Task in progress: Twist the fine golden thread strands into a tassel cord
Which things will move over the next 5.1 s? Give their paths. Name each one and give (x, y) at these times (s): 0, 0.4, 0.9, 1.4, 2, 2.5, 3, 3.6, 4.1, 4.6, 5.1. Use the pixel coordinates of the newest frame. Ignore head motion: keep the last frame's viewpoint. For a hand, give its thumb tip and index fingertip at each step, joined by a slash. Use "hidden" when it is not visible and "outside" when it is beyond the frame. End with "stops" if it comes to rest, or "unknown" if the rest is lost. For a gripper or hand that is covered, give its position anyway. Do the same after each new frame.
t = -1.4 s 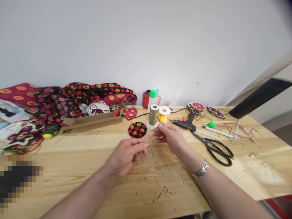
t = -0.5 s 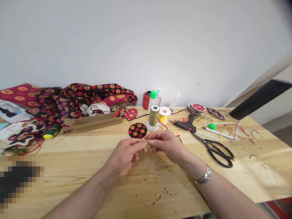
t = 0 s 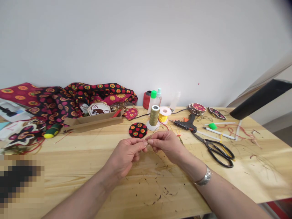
left hand: (148, 142)/(148, 146) (149, 143)/(149, 147) (149, 143)/(150, 145) (148, 142)/(149, 143) (148, 147)/(155, 147) (146, 143)/(150, 146) (146, 145)/(151, 142) (147, 146)/(151, 146) (150, 144)/(151, 148) (150, 144)/(150, 147) (149, 144)/(150, 146)

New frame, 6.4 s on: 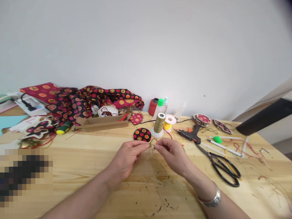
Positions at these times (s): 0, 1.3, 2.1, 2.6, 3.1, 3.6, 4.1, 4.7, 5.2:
right hand: (156, 146)/(157, 152) (155, 151)/(153, 156) (151, 155)/(148, 158) (151, 164)/(148, 164) (157, 140)/(156, 152) (151, 138)/(152, 143) (148, 149)/(148, 142) (153, 149)/(149, 144) (150, 148)/(147, 144)

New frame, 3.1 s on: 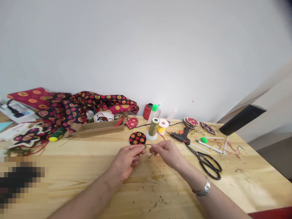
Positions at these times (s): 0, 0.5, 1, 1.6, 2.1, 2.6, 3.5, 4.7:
left hand: (146, 146)/(145, 148) (147, 147)/(148, 150) (147, 147)/(147, 151) (147, 147)/(146, 151) (147, 148)/(148, 151) (147, 148)/(147, 152) (148, 148)/(149, 151) (148, 152)/(149, 154)
right hand: (152, 143)/(151, 154) (147, 141)/(148, 146) (144, 152)/(144, 145) (148, 151)/(145, 147) (146, 151)/(144, 147) (147, 147)/(145, 150) (150, 147)/(152, 152) (150, 147)/(151, 151)

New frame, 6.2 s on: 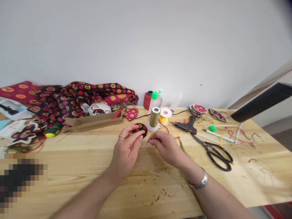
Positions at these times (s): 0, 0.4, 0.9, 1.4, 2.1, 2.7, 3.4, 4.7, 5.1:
left hand: (141, 139)/(145, 133) (147, 146)/(142, 144) (145, 144)/(143, 141) (142, 142)/(144, 141) (145, 142)/(146, 144) (148, 147)/(151, 150) (148, 144)/(146, 156) (149, 144)/(149, 142) (147, 144)/(148, 144)

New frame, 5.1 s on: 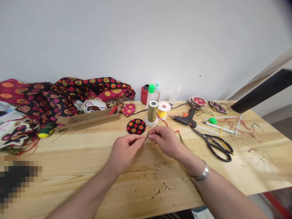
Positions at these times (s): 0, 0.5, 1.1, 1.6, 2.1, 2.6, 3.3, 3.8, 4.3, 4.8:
left hand: (145, 140)/(147, 140) (144, 138)/(146, 138) (146, 142)/(146, 143) (146, 144)/(148, 144) (146, 145)/(147, 143) (144, 142)/(149, 141) (144, 143)/(149, 140) (143, 144)/(149, 139) (144, 141)/(147, 141) (144, 144)/(145, 146)

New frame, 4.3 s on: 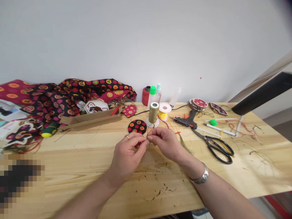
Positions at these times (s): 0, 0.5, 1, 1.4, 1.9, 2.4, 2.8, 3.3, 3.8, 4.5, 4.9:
left hand: (145, 142)/(148, 141) (145, 145)/(146, 147) (144, 145)/(146, 147) (144, 144)/(144, 145) (145, 142)/(145, 139) (145, 143)/(147, 142) (144, 143)/(146, 144) (145, 142)/(147, 143) (146, 142)/(146, 147) (145, 141)/(147, 143) (146, 140)/(148, 142)

